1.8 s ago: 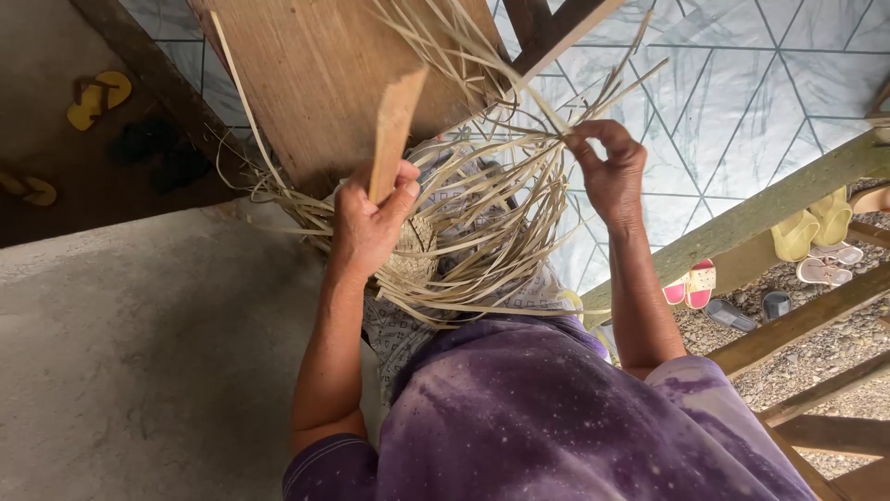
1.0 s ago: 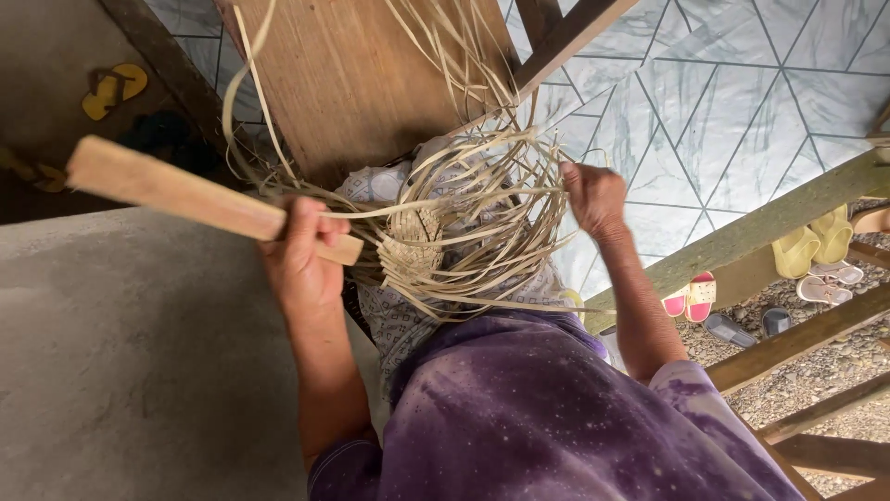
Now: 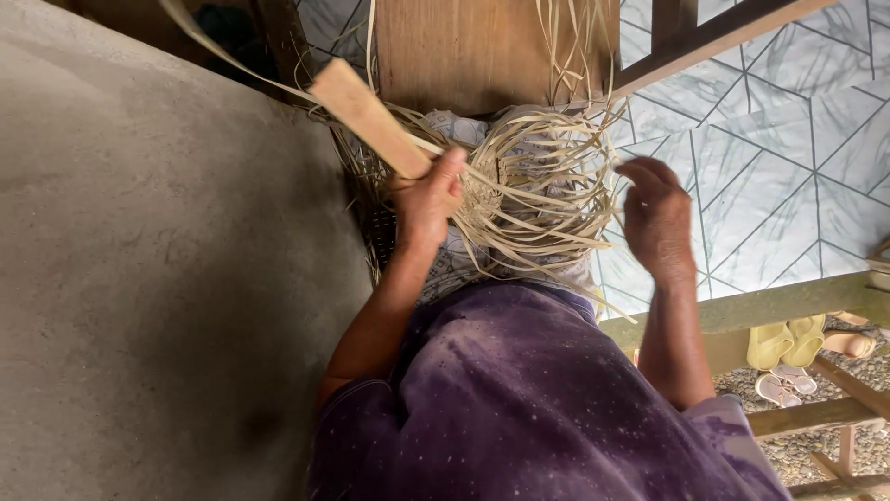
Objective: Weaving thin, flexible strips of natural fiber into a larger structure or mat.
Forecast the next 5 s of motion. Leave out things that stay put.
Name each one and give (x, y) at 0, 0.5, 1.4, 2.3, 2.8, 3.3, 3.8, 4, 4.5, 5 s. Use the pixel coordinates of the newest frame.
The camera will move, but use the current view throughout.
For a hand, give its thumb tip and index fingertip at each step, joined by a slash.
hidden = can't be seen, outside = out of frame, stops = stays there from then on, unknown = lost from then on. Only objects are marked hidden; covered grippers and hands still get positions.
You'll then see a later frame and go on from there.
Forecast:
flat bamboo scraping stick: (378, 128) (353, 141) (383, 114) (533, 76) (451, 77) (570, 179) (467, 62) (413, 50) (598, 144) (422, 27)
long pale fiber strip: (508, 192) (512, 185) (499, 183) (515, 197) (529, 204) (453, 87) (507, 177) (504, 191) (488, 158) (471, 124)
left hand: (462, 152)/(450, 160) (428, 147)/(414, 152) (453, 143)/(448, 151) (511, 113)/(490, 136) (478, 103)/(470, 115) (572, 196)/(566, 183) (483, 64)/(469, 77) (433, 42)/(414, 66) (566, 181)/(540, 179) (438, 41)/(425, 63)
right hand: (635, 189)/(613, 167) (638, 228)/(632, 226) (547, 209)/(538, 211) (539, 226)/(529, 235) (570, 211)/(564, 220) (566, 187)/(564, 200) (545, 221)/(534, 236) (547, 243)/(541, 255) (535, 209)/(533, 228) (578, 229)/(565, 239)

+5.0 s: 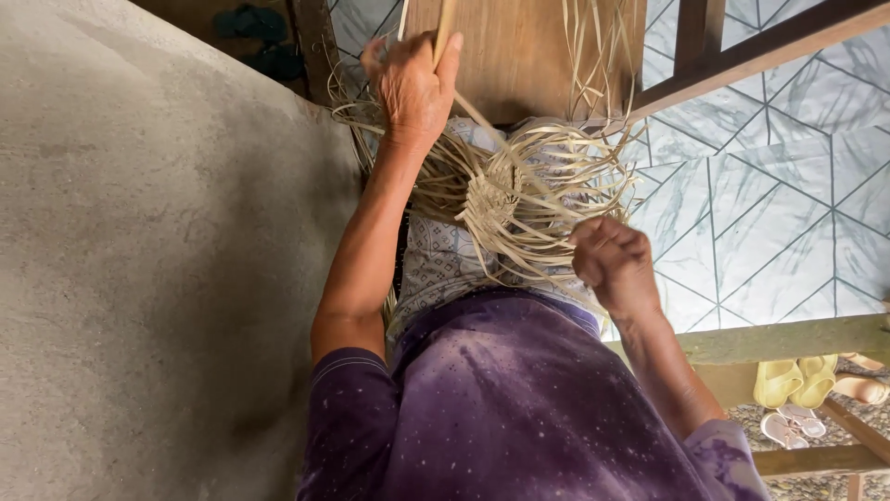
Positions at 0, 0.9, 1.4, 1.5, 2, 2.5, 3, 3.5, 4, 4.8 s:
flat bamboo scraping stick: (445, 28) (526, 64) (534, 59) (509, 62) (553, 78) (519, 141) (386, 44) (515, 79) (493, 99) (603, 155)
long pale fiber strip: (487, 125) (538, 189) (540, 207) (527, 208) (534, 192) (553, 201) (538, 199) (532, 203) (532, 189) (533, 199)
left hand: (460, 43)/(445, 64) (530, 93)/(510, 127) (535, 99)/(511, 129) (511, 90)/(494, 113) (549, 117)/(524, 135) (547, 147)/(544, 138) (433, 44)/(442, 82) (500, 100)/(491, 130) (518, 157)/(510, 171) (578, 191)/(551, 203)
right hand: (586, 235)/(573, 244) (563, 217)/(555, 232) (566, 234)/(555, 241) (567, 250)/(552, 250) (551, 212)/(545, 228) (572, 196)/(566, 210) (565, 231)/(559, 248) (562, 228)/(555, 238) (544, 208)/(542, 216) (555, 217)/(556, 234)

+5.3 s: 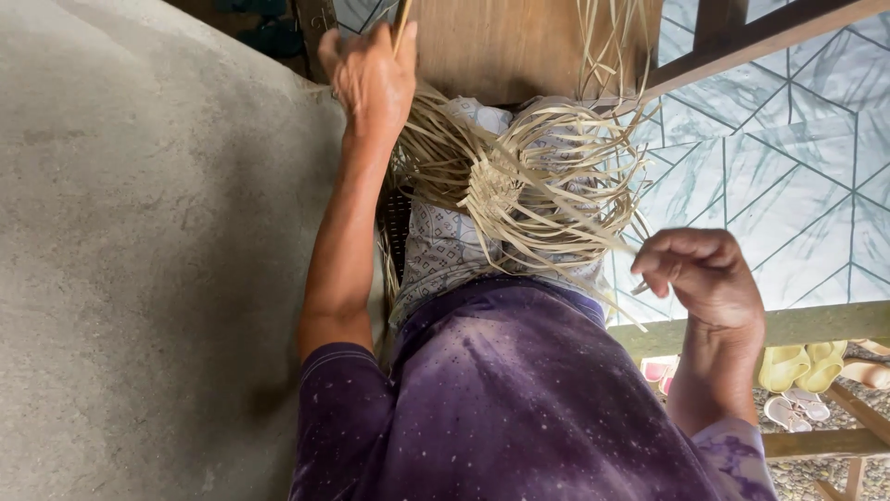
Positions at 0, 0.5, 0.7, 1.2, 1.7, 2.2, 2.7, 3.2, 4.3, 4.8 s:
flat bamboo scraping stick: (402, 24) (408, 39) (296, 8) (649, 140) (457, 12) (568, 180) (460, 16) (335, 21) (429, 15) (522, 147)
long pale fiber strip: (542, 188) (520, 142) (448, 62) (467, 70) (521, 129) (587, 277) (527, 123) (501, 132) (559, 188) (573, 196)
left hand: (421, 25)/(405, 42) (468, 82)/(461, 110) (336, 7)/(342, 40) (608, 176)/(581, 183) (492, 18)/(469, 37) (600, 171)/(595, 168) (449, 26)/(446, 30) (428, 49)/(423, 73) (468, 32)/(449, 49) (556, 123)/(534, 125)
right hand: (640, 250)/(633, 257) (584, 203)/(569, 206) (607, 214)/(596, 216) (566, 199)/(567, 217) (624, 240)/(612, 251) (593, 188)/(583, 203) (593, 223)/(581, 232) (600, 217)/(582, 218) (644, 245)/(629, 255) (586, 211)/(574, 222)

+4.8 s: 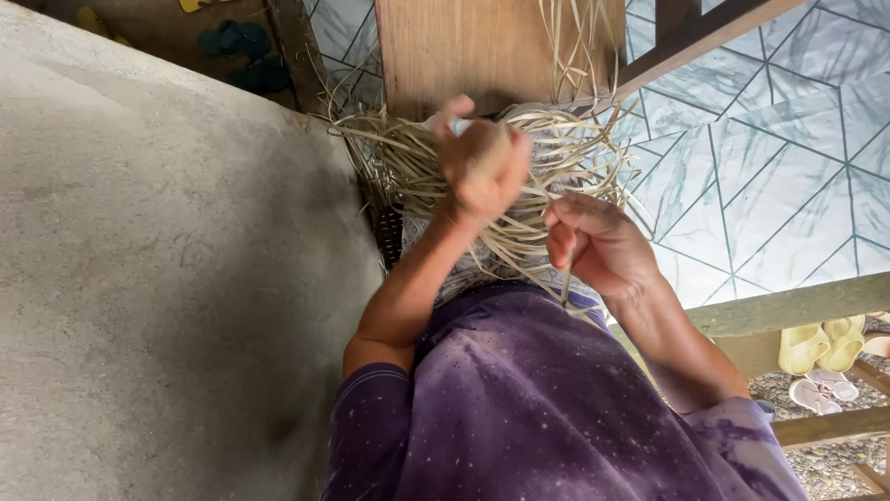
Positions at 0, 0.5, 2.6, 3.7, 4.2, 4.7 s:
flat bamboo scraping stick: (487, 153) (460, 93) (411, 76) (584, 151) (423, 46) (513, 239)
long pale fiber strip: (542, 195) (538, 152) (528, 179) hidden (527, 208) (575, 286)
left hand: (517, 128)/(494, 131) (444, 106)/(452, 111) (454, 74)/(437, 76) (564, 185)/(534, 206) (433, 66)/(428, 102) (557, 197)/(560, 185)
right hand: (559, 209)/(548, 220) (571, 202)/(564, 208) (580, 241)/(570, 245) (548, 217)/(551, 227) (593, 259)/(585, 267) (564, 203)/(567, 213)

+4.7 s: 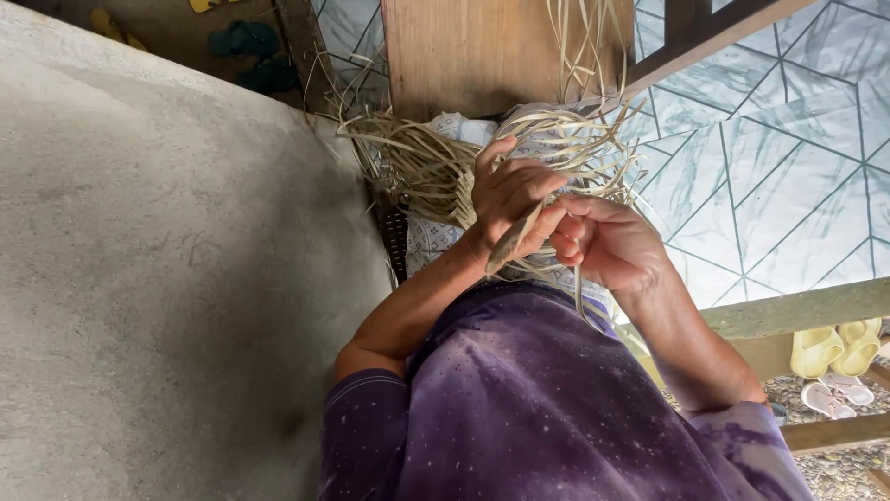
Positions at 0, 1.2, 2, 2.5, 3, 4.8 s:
flat bamboo scraping stick: (513, 238) (553, 163) (559, 107) (380, 81) (425, 138) (351, 61)
long pale fiber strip: (577, 285) (538, 188) (534, 211) (514, 181) (515, 200) (534, 214)
left hand: (557, 195)/(560, 183) (524, 195)/(516, 194) (545, 156)/(527, 177) (424, 110)/(431, 116) (449, 115)/(446, 144) (382, 64)/(375, 89)
right hand: (566, 201)/(569, 211) (555, 184)/(543, 174) (536, 211)/(538, 224) (590, 221)/(579, 225) (543, 227)/(534, 236) (602, 254)/(595, 257)

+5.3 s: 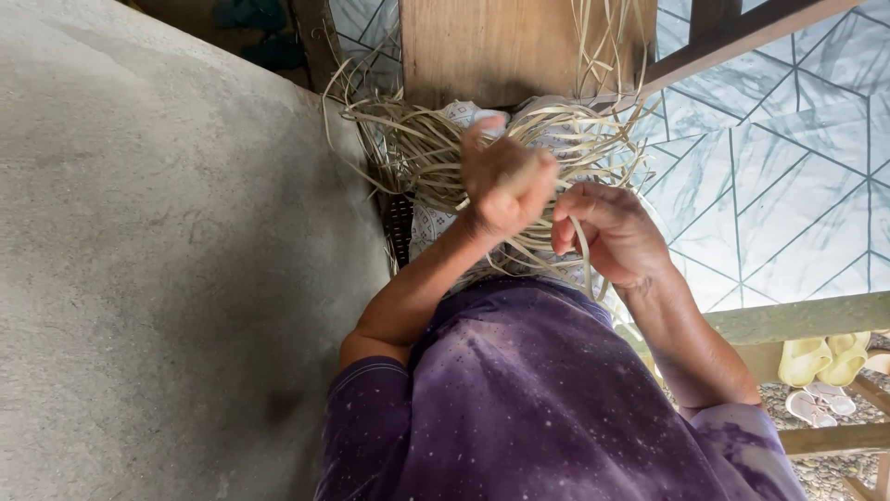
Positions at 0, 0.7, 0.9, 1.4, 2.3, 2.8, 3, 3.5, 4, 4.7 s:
flat bamboo scraping stick: (519, 177) (595, 128) (628, 143) (486, 48) (529, 29) (529, 26) (510, 39) stops
long pale fiber strip: (578, 234) (556, 221) (588, 239) (542, 201) (589, 116) (571, 115) (537, 105) (400, 195) (374, 74) (428, 165)
left hand: (545, 155)/(547, 165) (571, 169)/(548, 185) (584, 177)/(561, 195) (494, 67)/(468, 92) (523, 46)/(519, 36) (528, 66)/(517, 56) (553, 170)/(554, 144) (508, 209)/(506, 226) (288, 180)/(314, 160) (371, 163)/(389, 169)
right hand: (560, 206)/(559, 220) (557, 235)/(561, 244) (556, 233)/(559, 241) (593, 253)/(591, 265) (646, 212)/(642, 200) (636, 210)/(632, 200) (614, 207)/(610, 200) (536, 212)/(529, 217) (578, 209)/(567, 205) (536, 234)/(529, 236)

